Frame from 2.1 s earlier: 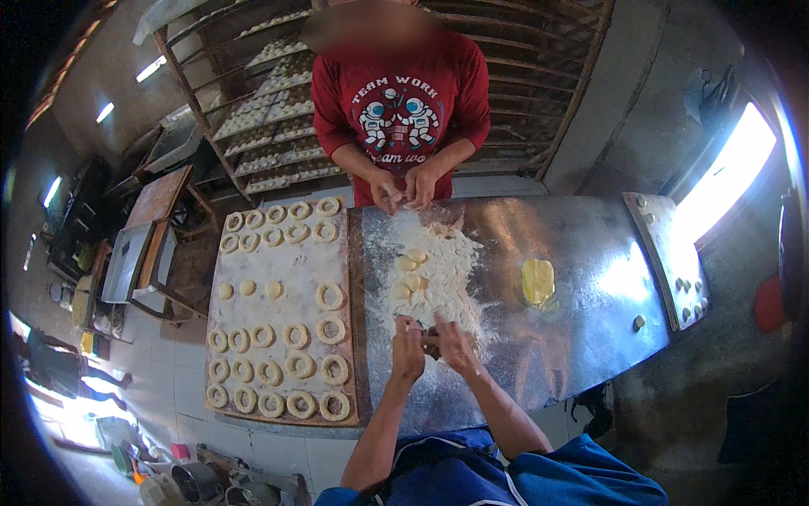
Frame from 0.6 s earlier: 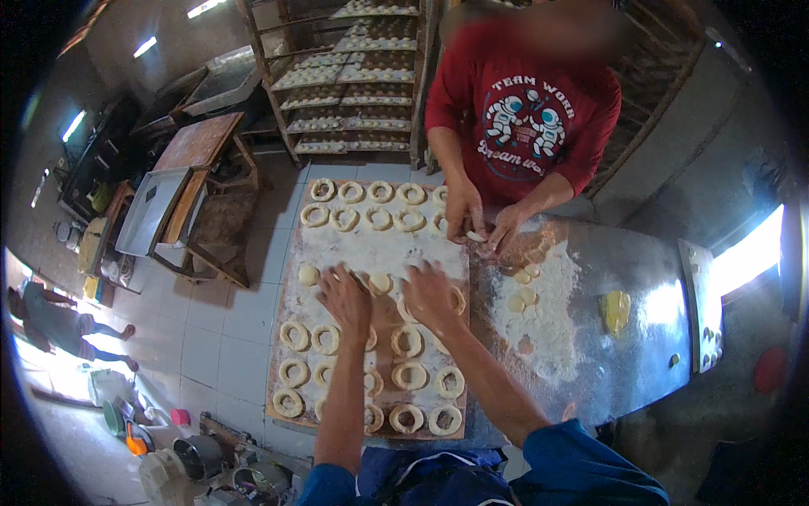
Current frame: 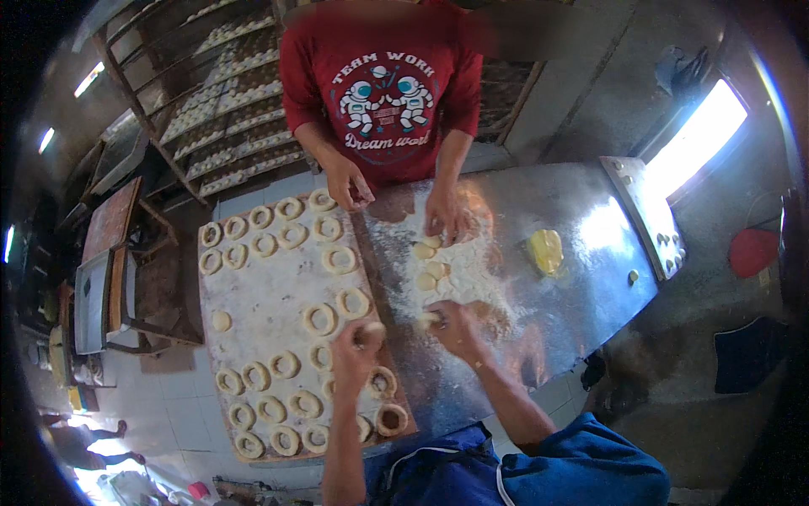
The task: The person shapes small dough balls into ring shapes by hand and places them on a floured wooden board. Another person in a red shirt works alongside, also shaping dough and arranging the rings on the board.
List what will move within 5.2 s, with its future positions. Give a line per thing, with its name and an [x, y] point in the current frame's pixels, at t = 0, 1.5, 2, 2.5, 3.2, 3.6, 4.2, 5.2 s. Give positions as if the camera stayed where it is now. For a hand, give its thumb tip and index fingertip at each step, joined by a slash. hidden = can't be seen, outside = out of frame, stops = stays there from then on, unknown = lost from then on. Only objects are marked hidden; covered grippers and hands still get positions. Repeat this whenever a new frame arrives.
pale dough piece: [427, 321] [465, 335] [400, 345] [329, 354] [286, 322] stops
pale dough piece: [370, 334] [444, 319] [444, 319] [444, 319] [444, 319] [444, 317] [488, 320] [462, 332]
pale dough piece: [221, 321] [221, 321] [221, 321] [221, 321] [221, 321] [221, 323] [466, 313] [466, 313]
left hand: [373, 333]/[365, 323] [447, 325]/[448, 328] [374, 335]/[387, 340] [317, 335]/[328, 342] [276, 314]/[268, 311] [231, 322]/[219, 319] [489, 321]/[481, 314] [444, 332]/[446, 338]
right hand: [427, 327]/[428, 310] [471, 315]/[460, 322] [404, 325]/[411, 344] [346, 343]/[350, 345] [365, 328]/[362, 307] [452, 322]/[453, 309] [492, 325]/[502, 305] [468, 321]/[457, 331]

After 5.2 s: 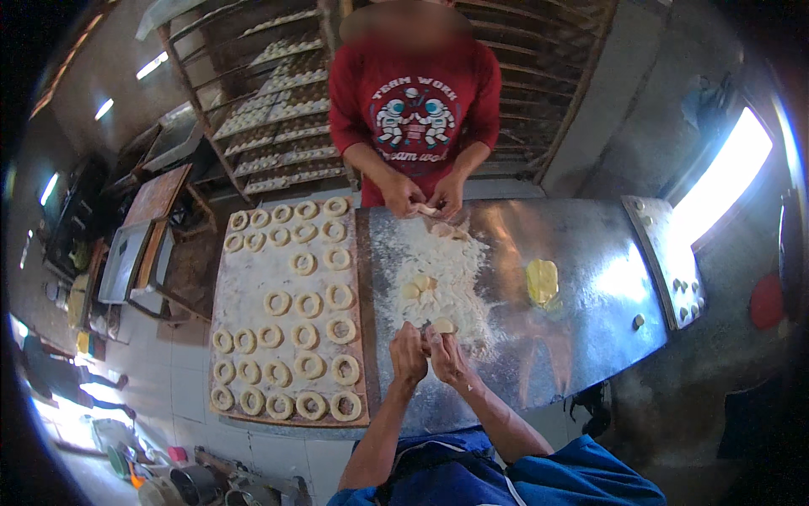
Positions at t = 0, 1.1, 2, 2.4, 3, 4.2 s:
pale dough piece: [426, 339] [255, 325] [244, 310] stops
pale dough piece: [442, 325] [442, 325] [439, 332] [449, 345] [437, 344] [225, 318]
left hand: [409, 336]/[413, 344] [246, 313]/[248, 320] [388, 331]/[384, 321] [448, 347]/[447, 338] [432, 343]/[427, 344] [207, 309]/[217, 318]
right hand: [433, 328]/[426, 340] [251, 320]/[258, 318] [445, 337]/[453, 328] [452, 352]/[463, 326] [447, 332]/[444, 356] [216, 316]/[230, 317]

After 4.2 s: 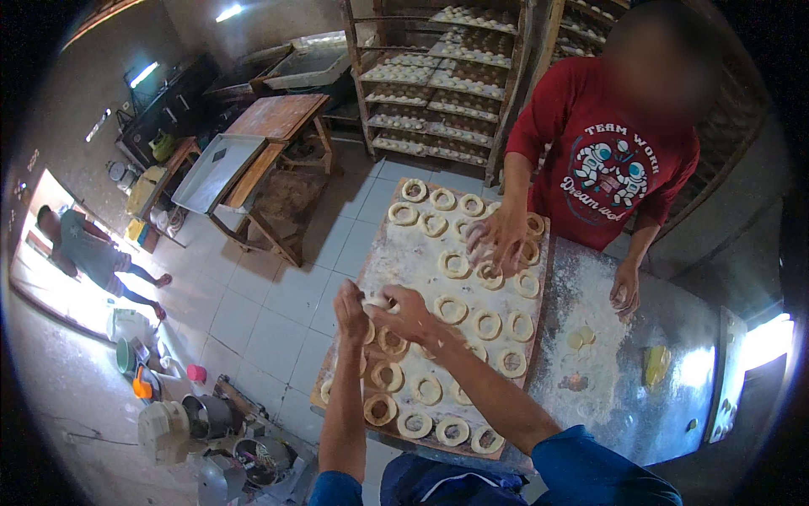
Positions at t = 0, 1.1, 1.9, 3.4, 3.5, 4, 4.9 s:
pale dough piece: [575, 340] [586, 371] [581, 408] [422, 272] [426, 262] stops
left hand: [352, 281]/[357, 292] [584, 376]/[582, 366] [568, 397]/[570, 394] [409, 260]/[410, 272] [405, 247]/[404, 259] [411, 251]/[404, 246] [313, 381]/[309, 375]
right hand: [375, 301]/[387, 304] [597, 377]/[595, 368] [595, 392]/[575, 407] [426, 282]/[435, 281] [424, 272]/[438, 261] [520, 396]/[525, 384] [522, 392]/[532, 383]

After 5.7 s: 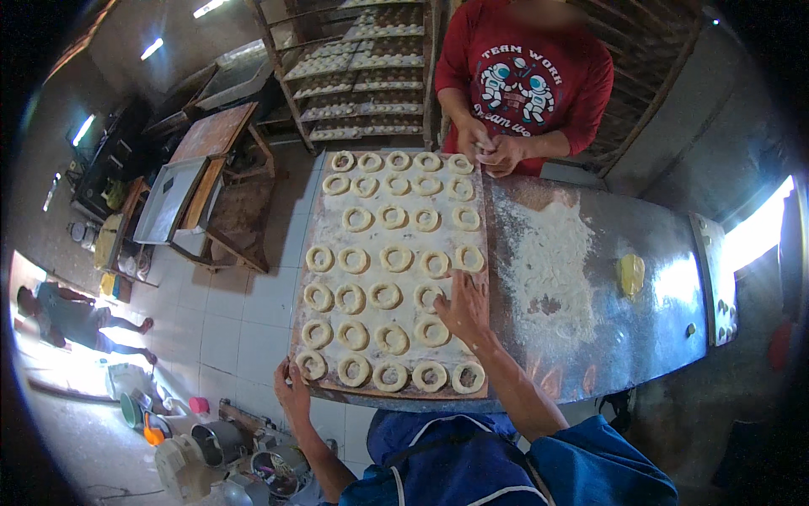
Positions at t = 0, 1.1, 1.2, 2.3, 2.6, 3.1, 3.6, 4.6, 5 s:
pale dough piece: hidden hidden hidden [467, 365] [467, 371] [570, 326] [574, 333] [534, 351] [496, 377]
pale dough piece: hidden hidden hidden [445, 363] [444, 370] [564, 324] [557, 312] stops
left hand: [293, 365]/[285, 360] [375, 366]/[371, 359] [373, 367]/[369, 361] [441, 369]/[436, 349] [446, 384]/[446, 364] [555, 334]/[551, 318] [567, 337]/[562, 330] [514, 336]/[519, 348] [488, 367]/[482, 362]
right hand: [441, 299]/[454, 276] [552, 305]/[574, 286] [554, 298]/[578, 279] [470, 384]/[465, 362] [467, 382]/[465, 368] [567, 324]/[574, 317] [574, 339]/[584, 318] [546, 331]/[532, 351] [501, 376]/[496, 383]

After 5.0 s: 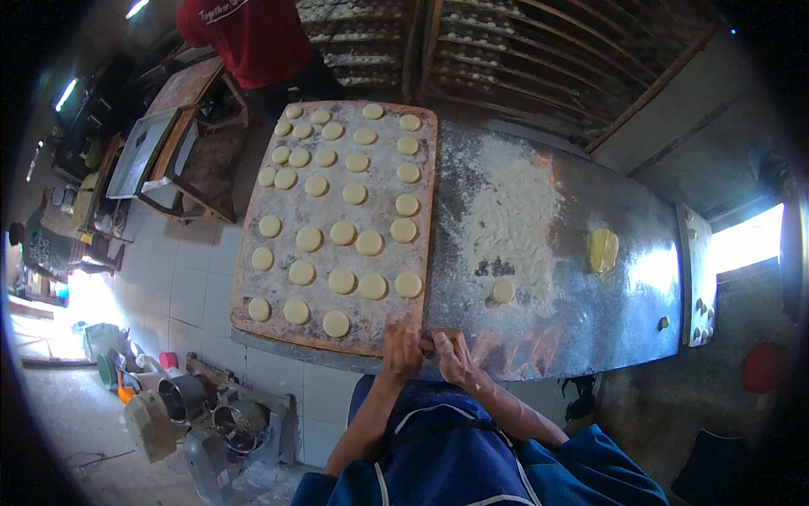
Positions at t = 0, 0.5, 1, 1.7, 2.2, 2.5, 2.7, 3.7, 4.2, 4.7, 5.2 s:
pale dough piece: [426, 342] [398, 335] stops
pale dough piece: [408, 285] [406, 284] [457, 309] [538, 305] [538, 309] [512, 308] [492, 310] [407, 290] stops
pale dough piece: [372, 286] [372, 286] [370, 292] [505, 290] stops
pale dough piece: [341, 281] [341, 281] [341, 281] [341, 281] [341, 281] [341, 281] [341, 281] [341, 281] [339, 278] [523, 307] [534, 307]
pale dough piece: [335, 324] [335, 324] [335, 324] [335, 324] [335, 324] [335, 324] [335, 324] [335, 324] [339, 325] [502, 312] [506, 312]
left hand: [419, 330]/[415, 324] [390, 327]/[383, 318] [370, 305]/[367, 285] [537, 307]/[535, 297] [522, 303]/[519, 296] [497, 292]/[499, 300] [467, 289]/[478, 299] [391, 277]/[385, 271] [342, 328]/[336, 315] [498, 319]/[496, 303] [527, 310]/[523, 303]
right hand: [430, 341]/[429, 349] [415, 303]/[415, 278] [460, 313]/[461, 301] [539, 313]/[549, 294] [547, 292]/[531, 313] [527, 291]/[509, 301] [503, 290]/[493, 296] [430, 302]/[442, 282] [341, 293]/[337, 279] [520, 312]/[526, 303] [536, 315]/[546, 296]

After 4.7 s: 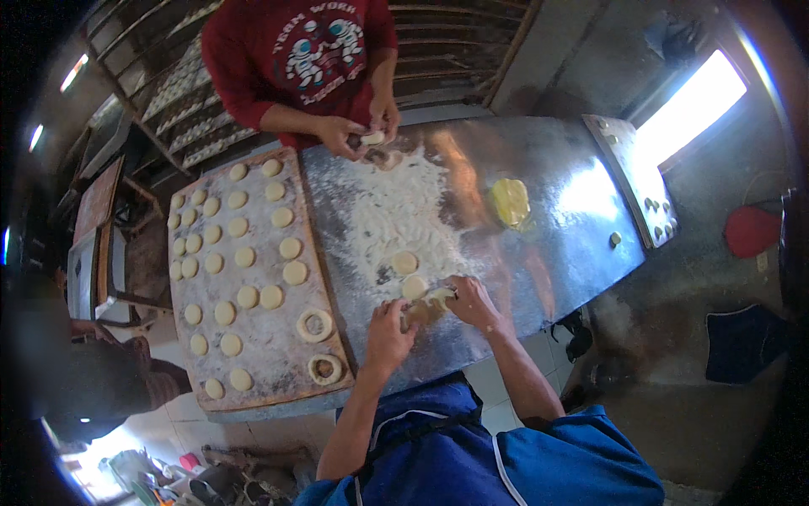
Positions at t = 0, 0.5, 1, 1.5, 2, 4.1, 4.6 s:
pale dough piece: [441, 295] [446, 293] [432, 301] [385, 323] [317, 387] [285, 381] [285, 381]
pale dough piece: [415, 311] [420, 309] [425, 307] [430, 305] [430, 305] [400, 317] [357, 355]
left hand: [413, 319]/[405, 305] [444, 297]/[439, 291] [413, 298]/[408, 292] [368, 313]/[374, 322] [308, 376]/[318, 375] [378, 301]/[383, 313] [340, 347]/[341, 348]
right hand: [441, 300]/[445, 289] [454, 299]/[458, 276] [443, 276]/[428, 291] [391, 302]/[390, 315] [311, 383]/[323, 387] [398, 302]/[397, 308] [345, 359]/[354, 360]

